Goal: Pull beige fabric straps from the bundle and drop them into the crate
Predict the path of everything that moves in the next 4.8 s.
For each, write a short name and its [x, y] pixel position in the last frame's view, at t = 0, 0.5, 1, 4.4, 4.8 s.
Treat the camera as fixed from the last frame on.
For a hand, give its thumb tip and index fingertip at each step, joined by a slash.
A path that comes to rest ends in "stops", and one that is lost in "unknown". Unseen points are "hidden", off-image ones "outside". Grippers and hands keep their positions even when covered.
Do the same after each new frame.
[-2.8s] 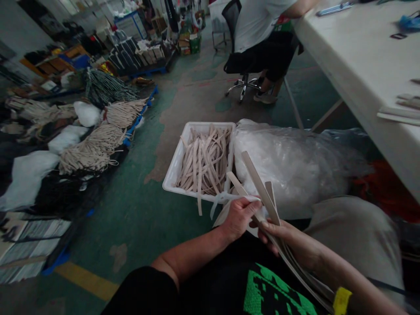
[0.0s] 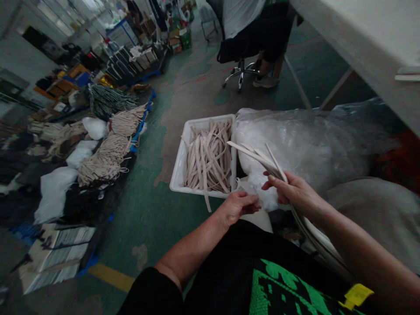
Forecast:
bundle of beige straps: [283, 179] [288, 190] [279, 200] [257, 202] [267, 203]
clear plastic sleeve: [253, 187] [213, 177] [212, 176] [223, 200] [223, 197]
left hand: [261, 197]/[256, 201] [221, 171]/[223, 178] [212, 166]/[215, 173] [239, 202]/[239, 199] [234, 195]/[232, 197]
right hand: [264, 177]/[263, 177] [275, 187]/[279, 205] [270, 205]/[275, 214] [251, 210]/[260, 215] [255, 210]/[262, 215]

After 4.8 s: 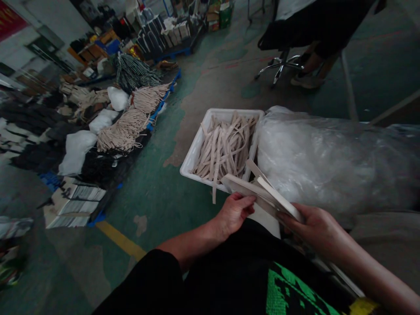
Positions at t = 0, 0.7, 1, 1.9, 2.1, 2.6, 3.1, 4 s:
bundle of beige straps: [289, 212] [301, 219] [306, 222] [290, 209] [296, 212] [298, 216] [333, 215] [340, 212]
beige fabric strap: hidden hidden hidden [261, 196] [262, 199] [215, 173] [282, 202] [282, 212]
clear plastic sleeve: [241, 193] [239, 194] [240, 191] [249, 192] [253, 195] [214, 174] [273, 199] [269, 211]
left hand: [256, 195]/[250, 196] [284, 222]/[280, 217] [269, 207]/[263, 203] [288, 221]/[280, 214] [271, 202]/[274, 200] [159, 131]/[161, 128] [267, 208]/[268, 214] [256, 215]/[256, 212]

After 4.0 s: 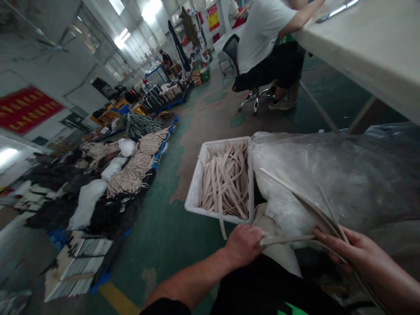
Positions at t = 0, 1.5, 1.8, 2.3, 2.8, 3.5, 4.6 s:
bundle of beige straps: [333, 231] hidden [318, 210] [321, 214] [325, 219] [295, 225] [313, 227]
beige fabric strap: [285, 240] [227, 181] hidden hidden hidden hidden hidden
clear plastic sleeve: [276, 240] [227, 181] hidden hidden hidden hidden hidden
clear plastic sleeve: hidden hidden hidden [284, 224] [269, 221] [269, 266] [215, 199]
left hand: [264, 247]/[264, 244] [227, 190]/[226, 190] [276, 228]/[267, 226] [280, 229]/[276, 233] [249, 213]/[248, 220] [272, 274]/[269, 253] [230, 192]/[228, 197]

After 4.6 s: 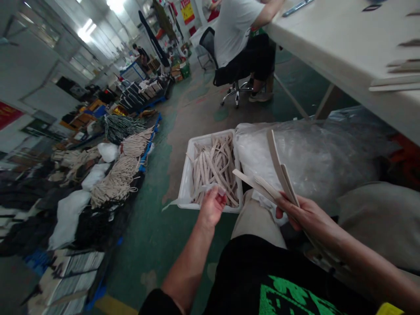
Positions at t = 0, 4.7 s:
clear plastic sleeve: [205, 191] [238, 200]
left hand: [218, 182]/[216, 188] [250, 205]/[250, 207]

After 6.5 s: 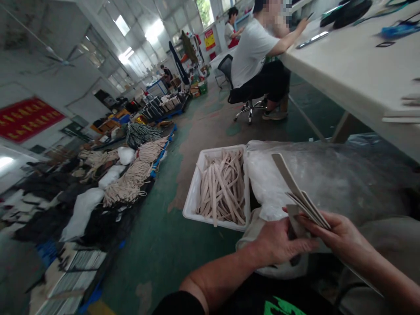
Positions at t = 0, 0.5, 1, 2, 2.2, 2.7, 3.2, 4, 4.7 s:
bundle of beige straps: [318, 219] [347, 212] [336, 212] [318, 212] [318, 213] [306, 220] [293, 226] [302, 224] [294, 232]
beige fabric strap: [297, 224] [294, 224] [203, 219] hidden hidden hidden hidden hidden hidden
clear plastic sleeve: [257, 236] [261, 260] [215, 236] hidden hidden hidden hidden hidden hidden
clear plastic sleeve: hidden hidden hidden [283, 230] [275, 230] [268, 224] [269, 242] [179, 181] [244, 213]
left hand: [319, 246]/[306, 233] [278, 248]/[273, 250] [202, 200]/[202, 196] [283, 237]/[279, 239] [265, 225]/[265, 232] [256, 220]/[252, 227] [280, 261]/[279, 255] [165, 160]/[171, 165] [247, 209]/[246, 216]
right hand: [296, 225]/[300, 224] [315, 204]/[320, 208] unknown

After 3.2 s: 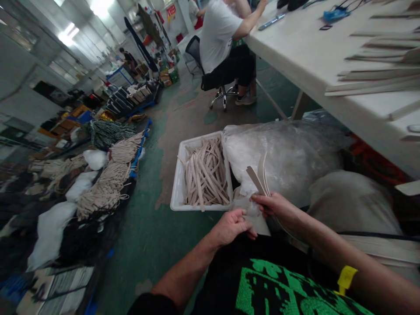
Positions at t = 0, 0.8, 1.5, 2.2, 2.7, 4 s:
bundle of beige straps: [266, 194] [272, 191] [267, 199] [261, 200] [255, 202] [257, 197]
clear plastic sleeve: [248, 213] [156, 174] [225, 193] [228, 196] [218, 202] [220, 197]
left hand: [257, 225]/[257, 221] [137, 154]/[145, 159] [227, 189]/[228, 195] [236, 193]/[235, 198] [236, 195]/[237, 199] [235, 195]/[240, 196]
right hand: [247, 197]/[256, 206] [256, 191]/[261, 199] [256, 202]/[264, 209] [255, 204]/[261, 208] [251, 206]/[265, 215] [251, 201]/[266, 212]

